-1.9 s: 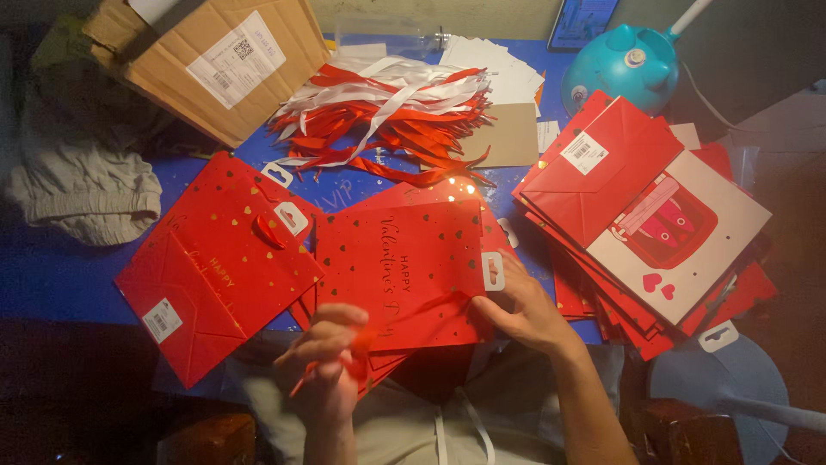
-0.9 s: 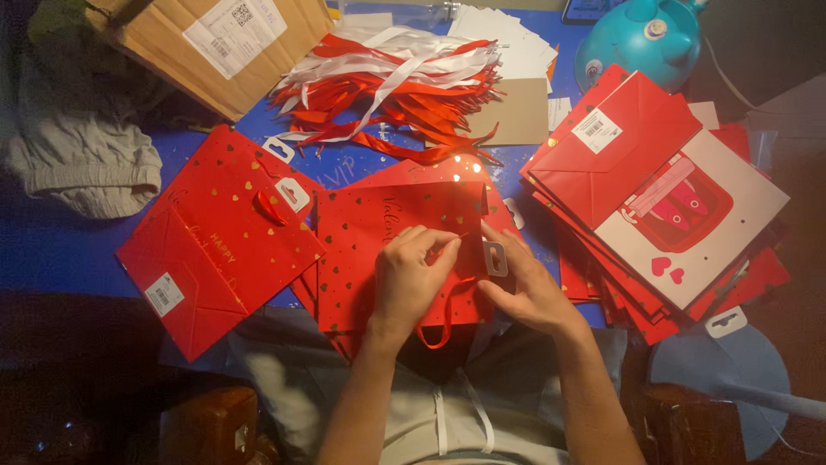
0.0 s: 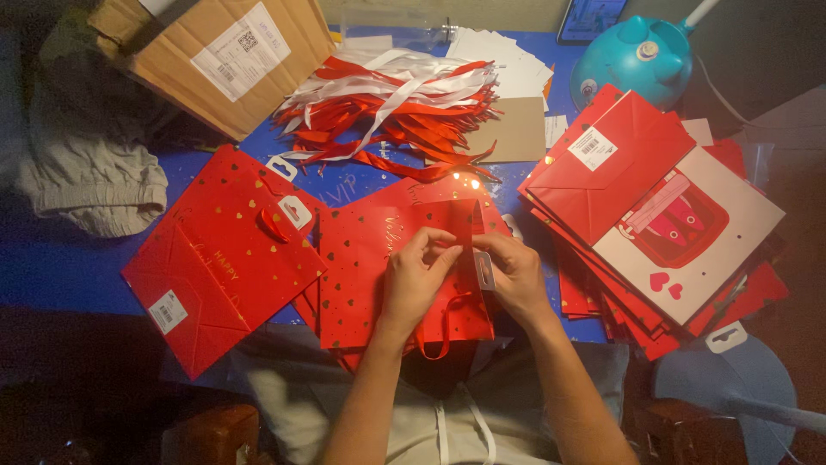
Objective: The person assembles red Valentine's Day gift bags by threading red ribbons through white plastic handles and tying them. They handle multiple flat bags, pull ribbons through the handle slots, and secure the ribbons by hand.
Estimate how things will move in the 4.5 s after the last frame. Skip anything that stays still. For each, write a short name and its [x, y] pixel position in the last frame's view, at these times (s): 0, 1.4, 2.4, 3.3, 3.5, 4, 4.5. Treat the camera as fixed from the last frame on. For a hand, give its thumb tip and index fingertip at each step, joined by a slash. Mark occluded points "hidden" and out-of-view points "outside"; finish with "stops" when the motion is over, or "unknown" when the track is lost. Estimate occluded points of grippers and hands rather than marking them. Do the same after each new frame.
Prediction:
red satin ribbon: [436, 355] [439, 283] [441, 277] [445, 275] [453, 284] [456, 282] hidden
left hand: [458, 249]/[451, 243] [449, 251]/[450, 244] [445, 250]/[448, 245] [449, 253]/[452, 247] [457, 261]/[458, 253] [468, 274]/[460, 252] [467, 284]/[450, 232]
right hand: [473, 257]/[471, 240] [503, 239]/[500, 236] [489, 243]/[487, 231] [472, 257]/[473, 235] [473, 257]/[476, 236] [501, 241]/[498, 238] [493, 247]/[492, 241]

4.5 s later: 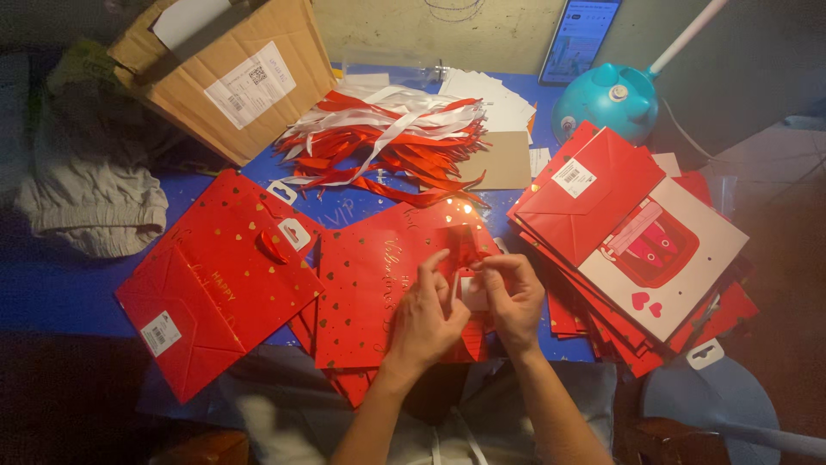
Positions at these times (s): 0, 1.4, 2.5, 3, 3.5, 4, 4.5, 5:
red Valentine's gift bag with gold hearts: [396, 293] [413, 336] [377, 294] [361, 265] [359, 260] stops
red satin ribbon: hidden hidden hidden [432, 194] [589, 234] [483, 233] stops
left hand: [462, 304]/[445, 254] [491, 419]/[509, 368] [476, 314]/[451, 261] [451, 318]/[437, 263] [442, 285]/[427, 250] [431, 280]/[419, 252] [416, 272]/[407, 237] [423, 273]/[424, 256]
right hand: [486, 267]/[484, 262] [493, 344]/[492, 323] [447, 232]/[455, 197] [459, 231]/[460, 206] [615, 307]/[617, 284] [465, 268]/[460, 255] [432, 287]/[435, 279] [432, 286]/[430, 267]

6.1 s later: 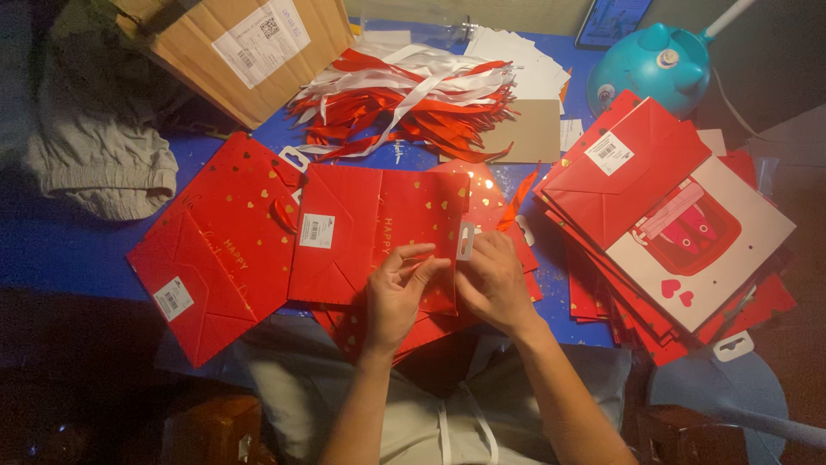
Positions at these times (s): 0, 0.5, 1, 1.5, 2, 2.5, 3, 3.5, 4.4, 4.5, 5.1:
red satin ribbon: [510, 214] [508, 231] [429, 275] [414, 260] [420, 270] [425, 272] [408, 266] [411, 271] [417, 282] [417, 282] [407, 294]
left hand: [437, 253]/[437, 237] [422, 252]/[415, 219] [441, 263]/[446, 244] [394, 249]/[386, 228] [434, 262]/[431, 242] [443, 264]/[433, 240] [423, 257]/[408, 234] [431, 262]/[426, 243] [412, 266]/[398, 246] [421, 272]/[406, 246] [379, 286]/[377, 261]

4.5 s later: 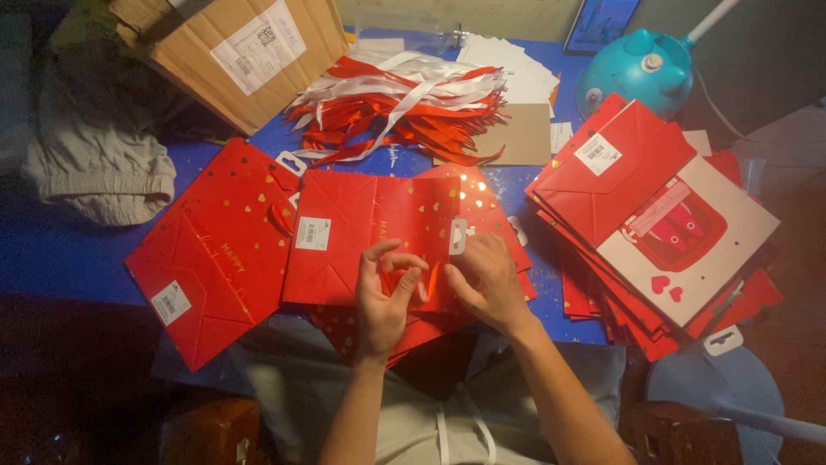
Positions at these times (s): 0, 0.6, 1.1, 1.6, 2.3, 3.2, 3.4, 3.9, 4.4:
red satin ribbon: [413, 279] [403, 288] [451, 259] [522, 331] [490, 293] [448, 278] [447, 279] [454, 279] [441, 259]
left hand: [416, 269]/[402, 243] [375, 280]/[374, 256] [424, 262]/[425, 244] [485, 346]/[497, 324] [444, 262]/[437, 248] [434, 257]/[435, 248] [430, 254]/[435, 244] [434, 259]/[435, 242] [425, 248]/[424, 229]
right hand: [449, 269]/[446, 248] [451, 267]/[450, 251] [468, 256]/[466, 234] [503, 249]/[479, 239] [478, 248]/[486, 238] [457, 266]/[460, 259] [457, 265]/[459, 256] [451, 263]/[451, 249] [452, 262]/[451, 251]

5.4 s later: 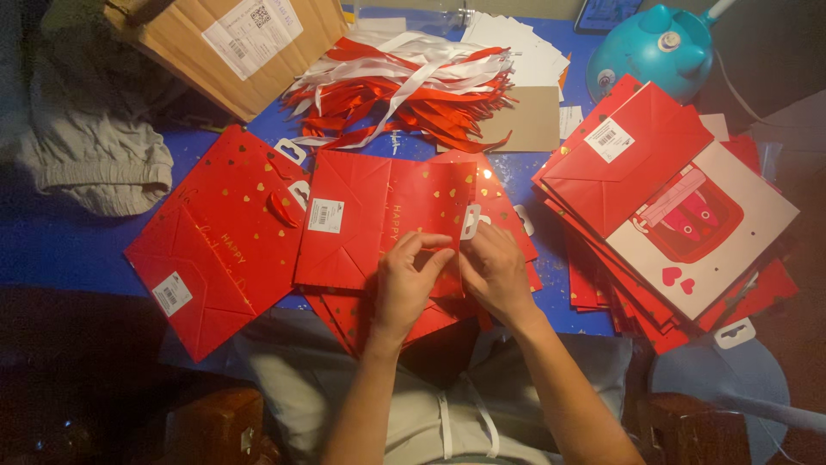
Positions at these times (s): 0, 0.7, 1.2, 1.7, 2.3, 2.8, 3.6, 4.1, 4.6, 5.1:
red satin ribbon: [441, 252] [426, 263] [428, 266] [430, 276] [437, 263] [441, 267] [433, 259] [425, 257] [415, 255] [416, 255]
left hand: [447, 251]/[443, 235] [414, 234]/[416, 236] [449, 255]/[448, 239] [438, 244]/[429, 244] [438, 247]/[433, 239] [445, 254]/[442, 237] [434, 251]/[428, 241] [437, 246]/[427, 241] [436, 239]/[427, 240] [431, 233]/[429, 232]

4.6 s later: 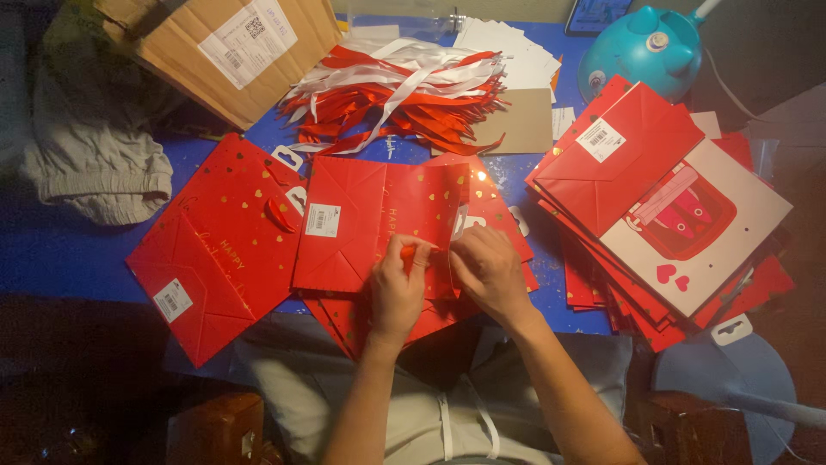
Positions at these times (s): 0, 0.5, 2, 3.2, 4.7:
red satin ribbon: [410, 256] [410, 255] [441, 290] [419, 234] [429, 286]
left hand: [431, 240]/[422, 241] [425, 233]/[423, 233] [380, 327]/[420, 319] [379, 253]/[374, 243] [444, 183]/[446, 176]
right hand: [452, 254]/[454, 246] [451, 254]/[453, 247] [461, 246]/[461, 247] [457, 243]/[458, 238] [448, 194]/[433, 167]

